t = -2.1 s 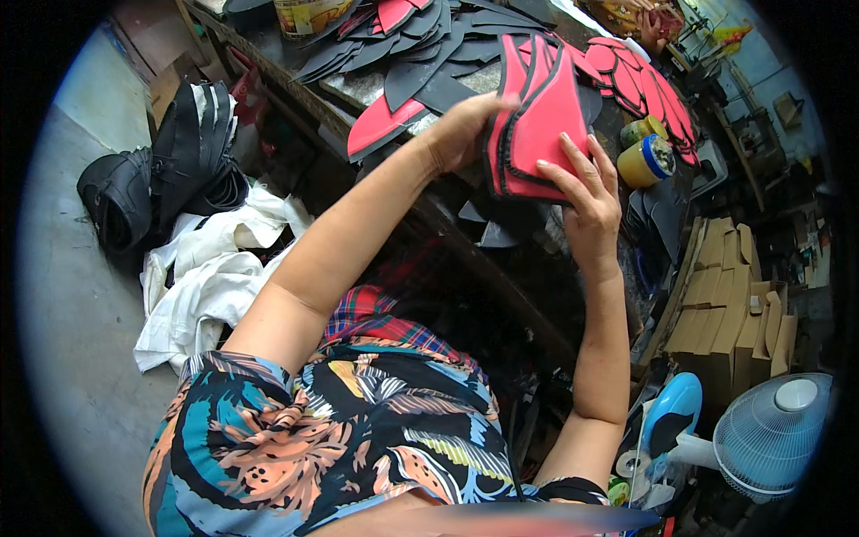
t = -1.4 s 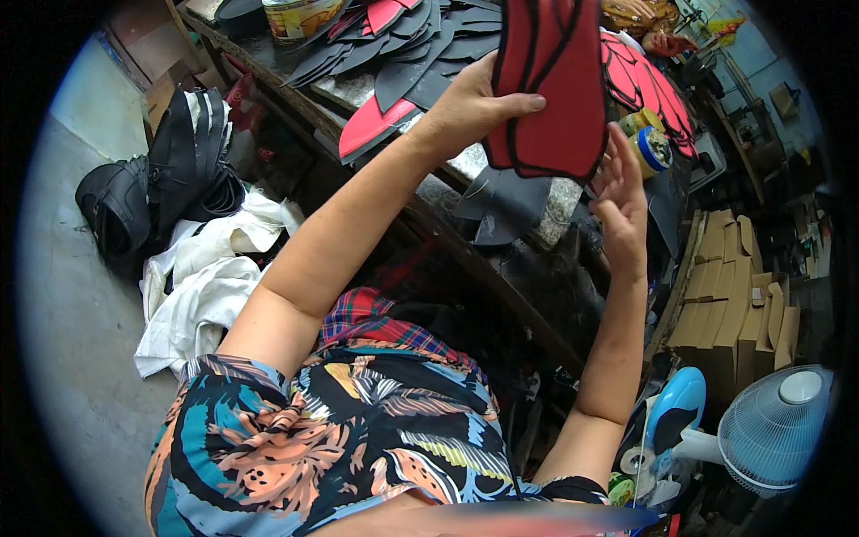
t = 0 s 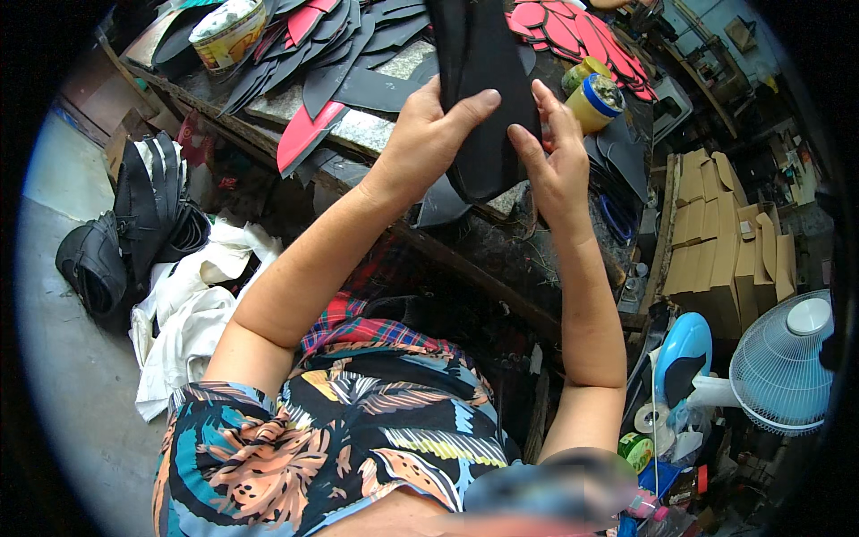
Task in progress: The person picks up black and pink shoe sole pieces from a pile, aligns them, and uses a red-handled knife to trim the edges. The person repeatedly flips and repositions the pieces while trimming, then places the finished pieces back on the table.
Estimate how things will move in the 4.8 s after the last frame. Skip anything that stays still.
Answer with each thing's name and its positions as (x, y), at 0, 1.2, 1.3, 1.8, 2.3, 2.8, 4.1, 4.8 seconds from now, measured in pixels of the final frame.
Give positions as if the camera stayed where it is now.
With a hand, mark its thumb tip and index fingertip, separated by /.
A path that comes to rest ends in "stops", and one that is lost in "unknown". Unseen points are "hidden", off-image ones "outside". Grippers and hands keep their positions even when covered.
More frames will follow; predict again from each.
stack of wide pink and black pieces: (481, 94) (660, 126) (667, 133) (626, 152) (628, 149) hidden (627, 149) (627, 149)
stack of narrow pink and black pieces: hidden (471, 31) (471, 31) (471, 31) (471, 31) (471, 31) (453, 41) (455, 92)
left hand: (491, 98)/(494, 90) (416, 84)/(413, 64) (423, 97)/(420, 73) (426, 108)/(424, 98) stops
right hand: (510, 123)/(533, 87) (660, 137)/(667, 124) (672, 144)/(679, 134) (644, 169)/(652, 164) (645, 158)/(654, 156) (557, 78)/(561, 53) (504, 61)/(497, 49) (478, 113)/(494, 98)

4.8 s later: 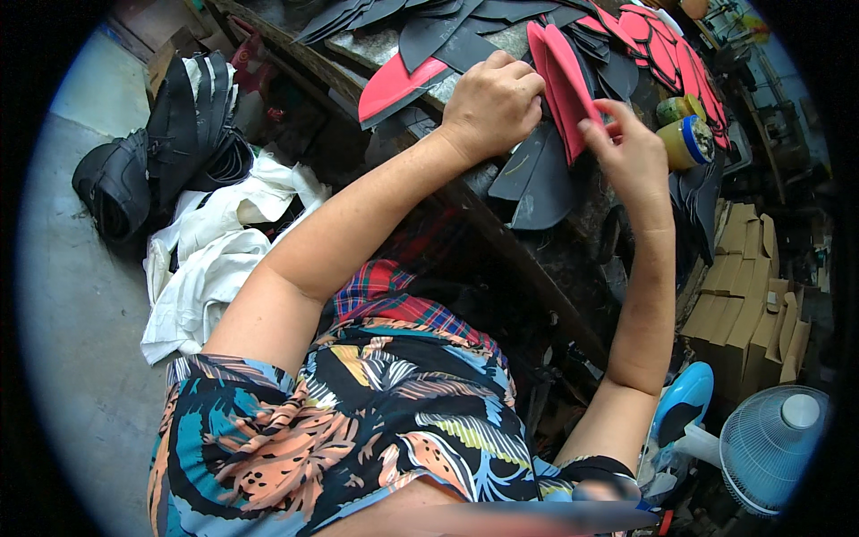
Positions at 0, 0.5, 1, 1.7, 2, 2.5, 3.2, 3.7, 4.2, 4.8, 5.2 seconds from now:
stack of narrow pink and black pieces: (564, 87) (572, 78) (569, 80) (623, 119) (616, 111) (651, 165) (624, 158) (594, 158) (584, 168) stops
small bunch of black leaf-shaped pieces: (537, 181) (537, 181) (537, 181) (537, 181) (537, 181) (537, 181) (584, 195) (540, 106) (529, 92) stops
left hand: (534, 98)/(535, 90) (534, 97)/(533, 92) (533, 97)/(531, 92) (546, 90)/(540, 82) (590, 108)/(570, 79) (567, 124)/(546, 88) (579, 177)/(584, 102) (509, 103)/(521, 52) (512, 85)/(517, 70) stops
right hand: (586, 119)/(601, 107) (597, 132)/(608, 105) (605, 135)/(618, 113) (638, 165)/(632, 133) (630, 164)/(626, 125) (650, 154)/(647, 140) (639, 159)/(634, 137) (603, 166)/(628, 131) (594, 51)/(596, 28) outside outside

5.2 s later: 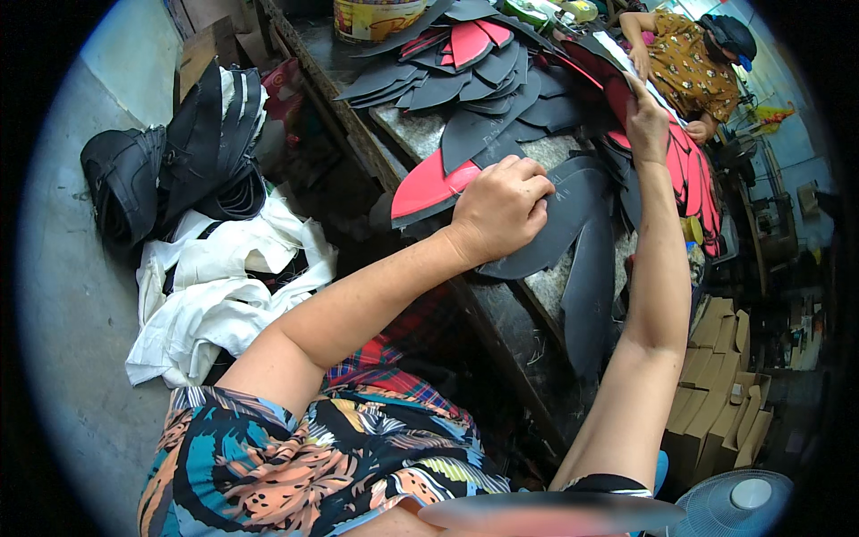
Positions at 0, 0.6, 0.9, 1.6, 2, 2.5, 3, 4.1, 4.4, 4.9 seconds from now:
butterfly-shaped black and pink shoe upper: (597, 74) (570, 193) (565, 203) (739, 259) (734, 280) (678, 121) (541, 93) (537, 99) stops
loose bunch of black and pink pieces: (627, 165) (627, 165) (627, 165) (627, 165) (627, 165) hidden hidden (614, 147) (610, 143) (629, 145)
right hand: (629, 94)/(624, 70) (614, 319)/(588, 293) (571, 296)/(593, 245) (754, 329)/(763, 315) (742, 347)/(745, 337) (724, 188)/(728, 172) (539, 149)/(541, 114) (623, 132)/(636, 137) (624, 123)/(641, 135) (643, 141)/(653, 139)

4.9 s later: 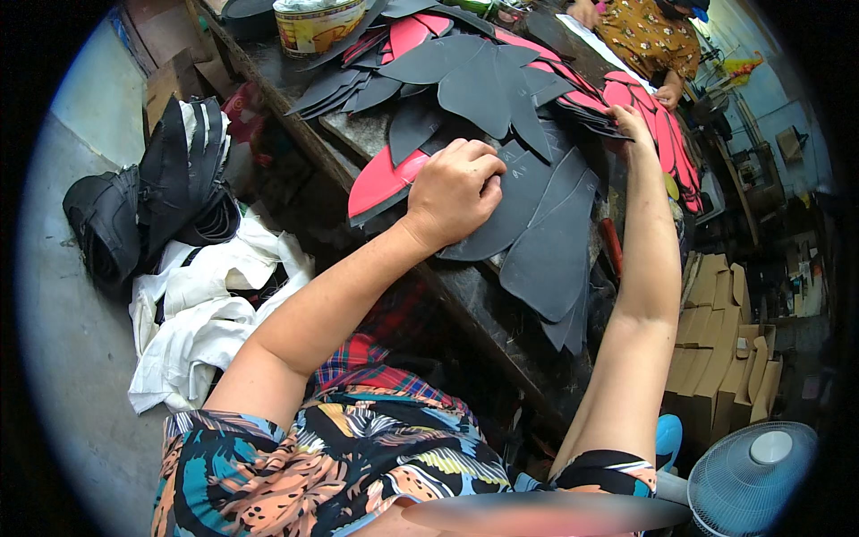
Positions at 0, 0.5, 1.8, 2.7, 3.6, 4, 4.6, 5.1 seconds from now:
loose bunch of black and pink pieces: (591, 113) (642, 187) (621, 263) stops
stack of wide pink and black pieces: hidden hidden (596, 163) (598, 143) (605, 233) (628, 235) (670, 276) (651, 264)
left hand: (494, 178)/(498, 170) (493, 175)/(496, 165) (491, 173)/(495, 161) (494, 174)/(495, 163) (525, 205)/(507, 170) (590, 253)/(574, 195) (610, 267)/(643, 209) (538, 277)/(524, 209)
right hand: (604, 106)/(615, 103) (660, 161)/(667, 153) (613, 265)/(621, 251) (610, 195)/(608, 150) (631, 264)/(645, 236) (626, 275)/(655, 236) (620, 271)/(647, 243) (659, 276)/(668, 247)

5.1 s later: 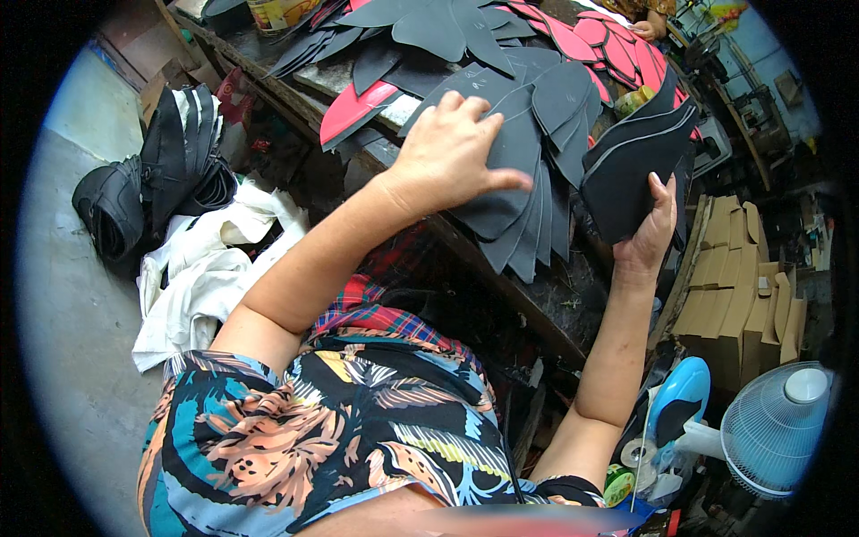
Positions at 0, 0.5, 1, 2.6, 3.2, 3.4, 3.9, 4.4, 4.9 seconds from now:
wide black shoe piece: (497, 201) (474, 168) (518, 118) hidden hidden hidden hidden hidden hidden
loose bunch of black and pink pieces: (564, 110) (564, 110) (564, 110) (564, 110) (564, 88) (565, 95) (569, 113) stops
stack of wide pink and black pieces: (638, 161) (623, 162) (606, 159) (665, 188) (661, 174) (661, 174) (661, 174) (660, 189) (660, 187)
left hand: (516, 184)/(492, 120) (491, 140)/(465, 111) (515, 104)/(511, 79) (329, 530)/(406, 516) (515, 143)/(516, 104) (517, 137)/(512, 96) (508, 135)/(509, 95) stops
right hand: (652, 177)/(659, 154) (639, 169)/(634, 144) (621, 168)/(618, 137) (698, 170)/(698, 169) (549, 144)/(565, 100) (549, 155)/(566, 111) (651, 248)/(664, 241) (688, 186)/(683, 194) (647, 228)/(694, 189)

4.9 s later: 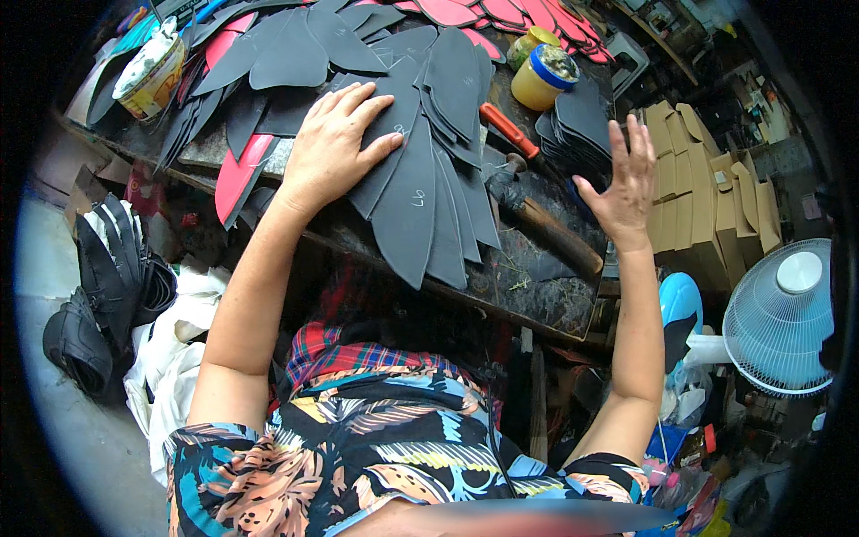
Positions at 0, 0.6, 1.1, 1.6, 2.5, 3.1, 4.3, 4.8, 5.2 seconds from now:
loose bunch of black and pink pieces: (454, 87) (454, 87) (454, 87) (454, 87) (454, 87) (463, 111) (434, 134) stops
stack of wide pink and black pieces: (580, 128) (583, 129) (593, 117) (588, 119) (601, 112) stops
joined black and pink shoe upper: hidden hidden hidden (437, 10) (437, 10) (437, 10) (462, 7) outside outside
right hand: (579, 172)/(617, 118) (591, 163)/(606, 111) (614, 164)/(615, 107) (595, 123)/(597, 104) (459, 23)/(466, 8) (482, 43)/(481, 38) (455, 7)/(460, 4) outside outside

